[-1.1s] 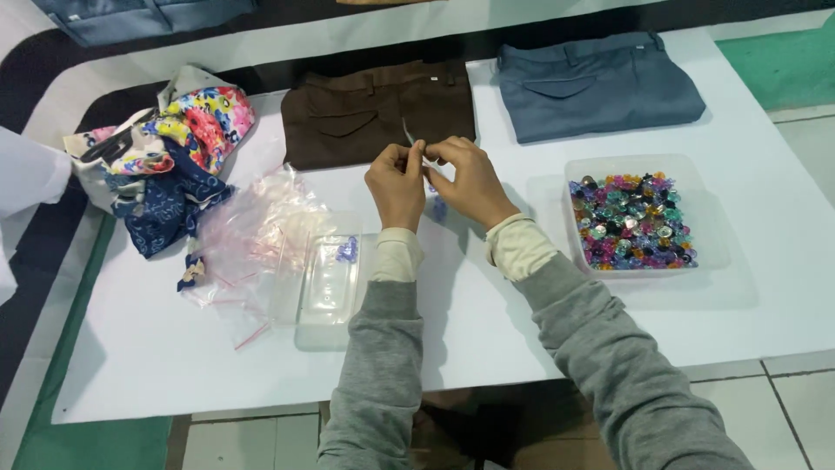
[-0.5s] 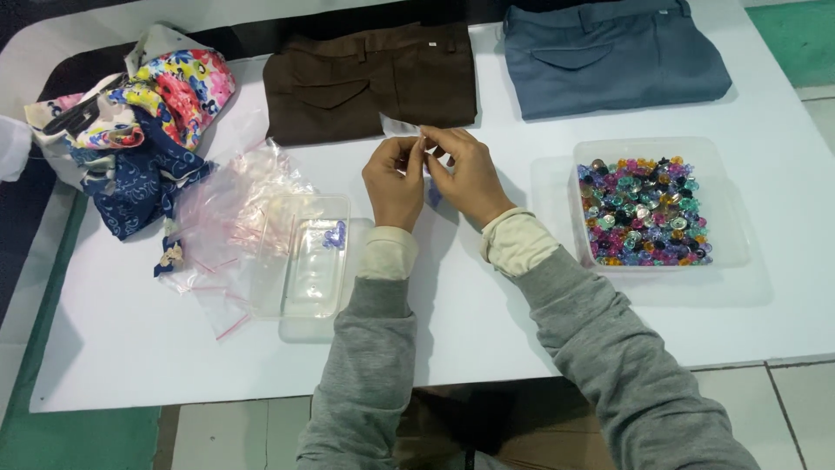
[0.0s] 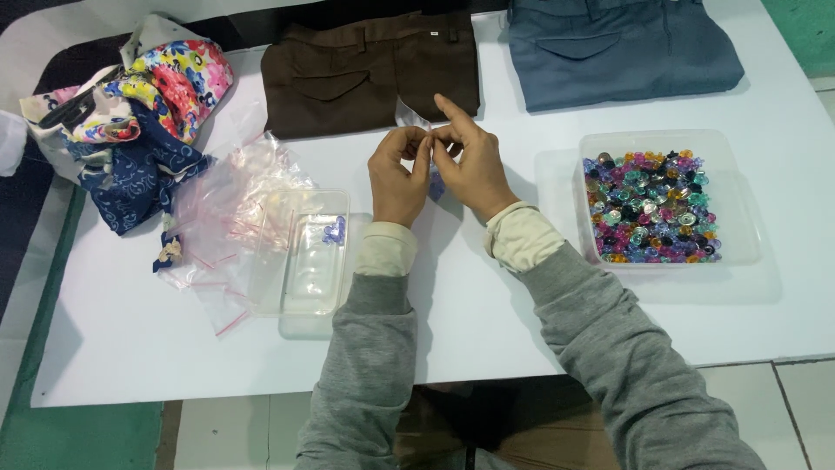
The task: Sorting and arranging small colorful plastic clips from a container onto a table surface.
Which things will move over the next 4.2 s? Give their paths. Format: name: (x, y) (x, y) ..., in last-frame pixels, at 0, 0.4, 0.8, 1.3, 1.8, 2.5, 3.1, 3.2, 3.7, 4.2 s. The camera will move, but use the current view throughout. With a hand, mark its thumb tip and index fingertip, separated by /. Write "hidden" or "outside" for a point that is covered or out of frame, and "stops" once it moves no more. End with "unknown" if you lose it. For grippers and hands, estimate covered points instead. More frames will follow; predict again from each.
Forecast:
small clear zip bag: (412, 119) (413, 114) (416, 114) (419, 111) (403, 127) (428, 138) (404, 129) (404, 129) (412, 126) (416, 129)
left hand: (429, 136)/(430, 140) (420, 133)/(421, 136) (420, 134)/(423, 135) (422, 149)/(426, 119) (425, 141)/(426, 133) (436, 159)/(428, 116) (416, 141)/(391, 110) (415, 144)/(390, 112) (422, 140)/(398, 108) (429, 141)/(406, 110)
right hand: (438, 144)/(434, 96) (427, 146)/(424, 121) (430, 146)/(425, 115) (440, 137)/(430, 120) (430, 140)/(421, 123) (433, 132)/(431, 124) (435, 152)/(425, 138) (431, 158)/(421, 145) (439, 152)/(429, 149) (430, 114)/(428, 105)

